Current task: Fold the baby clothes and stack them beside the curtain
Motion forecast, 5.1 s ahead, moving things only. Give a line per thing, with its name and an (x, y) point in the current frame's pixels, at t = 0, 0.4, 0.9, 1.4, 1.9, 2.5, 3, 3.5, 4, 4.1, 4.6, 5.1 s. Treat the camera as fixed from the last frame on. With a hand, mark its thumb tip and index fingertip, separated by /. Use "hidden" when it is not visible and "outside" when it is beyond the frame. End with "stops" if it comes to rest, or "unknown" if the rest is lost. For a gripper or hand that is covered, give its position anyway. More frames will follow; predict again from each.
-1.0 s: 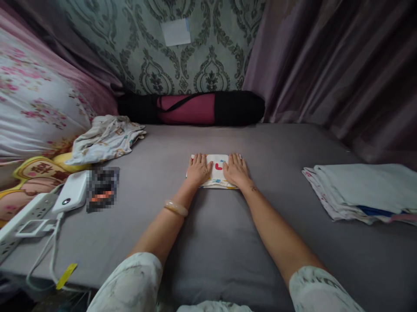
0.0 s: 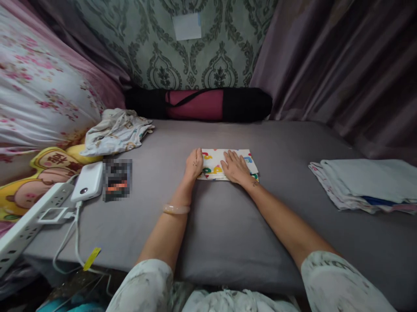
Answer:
folded white baby garment with colorful letters: (224, 165) (225, 164) (227, 165) (227, 165) (225, 164) (226, 165) (226, 165) (227, 165) (252, 164) (271, 163) (393, 166) (406, 173)
left hand: (199, 149)/(204, 153) (191, 146)/(198, 149) (191, 146)/(198, 149) (193, 146)/(198, 148) (220, 163)/(218, 156) (216, 162)/(211, 155) (203, 163)/(199, 167) (206, 165)/(203, 164) (232, 154)/(229, 151) (249, 152)/(247, 148) (363, 156)/(350, 151) (376, 170)/(363, 159)
right hand: (222, 161)/(225, 152) (214, 158)/(218, 150) (202, 159)/(205, 151) (201, 157)/(201, 150) (227, 163)/(228, 155) (239, 156)/(237, 152) (254, 161)/(253, 162) (247, 165)/(248, 164) (277, 168)/(275, 166) (300, 167)/(297, 164) outside outside

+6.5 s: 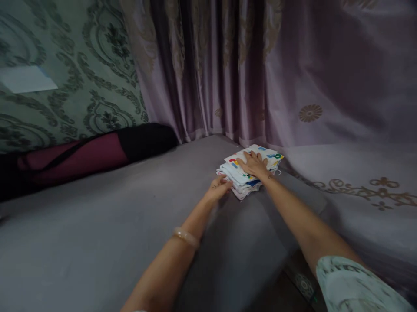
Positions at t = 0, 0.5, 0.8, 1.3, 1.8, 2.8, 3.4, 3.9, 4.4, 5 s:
folded white baby garment with colorful letters: (254, 161) (250, 168) (244, 177) stops
white lion-print baby shirt: outside outside outside outside outside outside outside (76, 210) (101, 205) (125, 189)
left hand: (234, 183)/(229, 176) (135, 208)/(136, 211) (113, 218)/(117, 218) (58, 234)/(60, 235) outside outside outside (106, 186)/(109, 176) (125, 191)/(121, 168) (81, 198)/(88, 189)

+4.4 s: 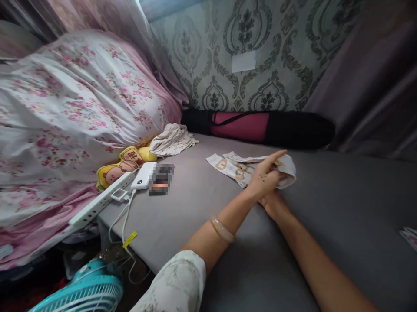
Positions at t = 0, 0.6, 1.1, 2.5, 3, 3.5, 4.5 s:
white lion-print baby shirt: (248, 169) (277, 171) (287, 193) (278, 183) (294, 146) (293, 136) (300, 162)
left hand: (279, 173)/(287, 152) (246, 158)/(252, 154) (253, 156)/(254, 158) (242, 154)/(240, 156) (235, 100)/(233, 104) unknown
right hand: (256, 182)/(256, 177) (323, 162)/(322, 151) (322, 173)/(313, 168) (331, 169)/(334, 173) (414, 94)/(400, 101) (392, 103)/(383, 109) outside

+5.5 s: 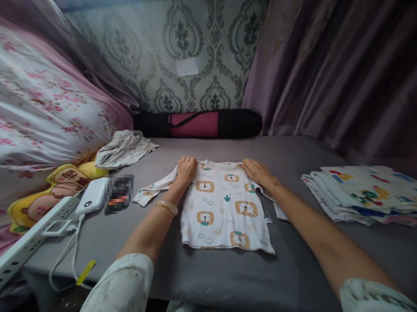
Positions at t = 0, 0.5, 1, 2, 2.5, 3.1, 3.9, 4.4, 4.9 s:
white lion-print baby shirt: (223, 205) (219, 192) (220, 185) (219, 185) (216, 180) stops
left hand: (196, 163)/(195, 164) (196, 157)/(195, 158) (198, 154)/(197, 155) (204, 154)/(201, 153) (233, 161)/(236, 159) (241, 164)/(240, 159) (241, 166)/(242, 160) (245, 165)/(243, 160) (247, 167)/(244, 161)
right hand: (242, 166)/(242, 167) (237, 159)/(237, 161) (235, 155)/(235, 155) (228, 152)/(230, 152) (262, 176)/(267, 176) (290, 169)/(283, 166) (288, 175)/(287, 175) (291, 160)/(286, 158) (268, 161)/(267, 160)

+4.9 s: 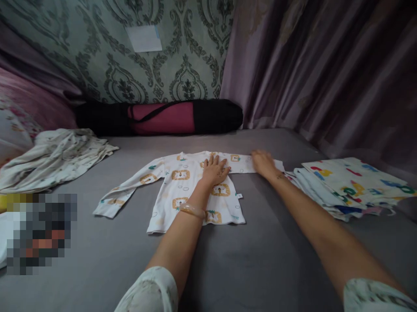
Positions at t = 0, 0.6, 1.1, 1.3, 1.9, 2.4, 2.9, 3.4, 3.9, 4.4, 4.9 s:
left hand: (230, 168)/(225, 160) (227, 169)/(222, 160) (229, 169)/(221, 159) (229, 168)/(222, 160) (219, 165)/(218, 163) (226, 183)/(223, 174) (230, 185)/(226, 172) (249, 206)/(239, 189) (265, 275)/(263, 240) (155, 205)/(152, 203) (160, 211)/(157, 216)
right hand: (252, 159)/(249, 157) (226, 161)/(229, 156) (255, 160)/(259, 157) (259, 160)/(263, 156) (230, 165)/(228, 160) (230, 169)/(226, 166) (235, 169)/(233, 170) (222, 173)/(219, 170) (207, 176)/(207, 165) (214, 232)/(200, 218) (197, 184)/(193, 175)

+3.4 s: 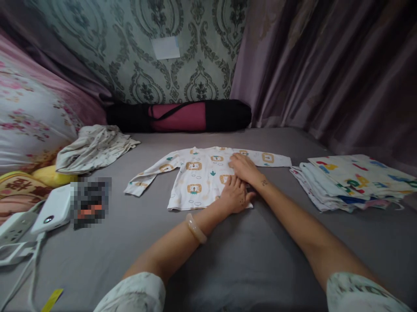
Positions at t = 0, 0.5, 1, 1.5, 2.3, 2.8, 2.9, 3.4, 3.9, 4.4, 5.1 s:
left hand: (255, 193)/(246, 180) (267, 242)/(267, 219) (173, 188)/(170, 187) (177, 193)/(174, 197) (152, 184)/(148, 182) (131, 175)/(131, 174) (122, 166)/(125, 163) (120, 168)/(123, 166) (124, 165)/(122, 163) (123, 161)/(125, 157) (157, 161)/(154, 156)
right hand: (231, 165)/(228, 163) (217, 168)/(217, 159) (224, 212)/(211, 200) (208, 173)/(204, 166) (192, 229)/(179, 218) (184, 153)/(180, 155) (184, 153)/(180, 152) (181, 158)/(180, 156) (180, 156)/(178, 152) (176, 159)/(177, 152) (177, 158)/(178, 152)

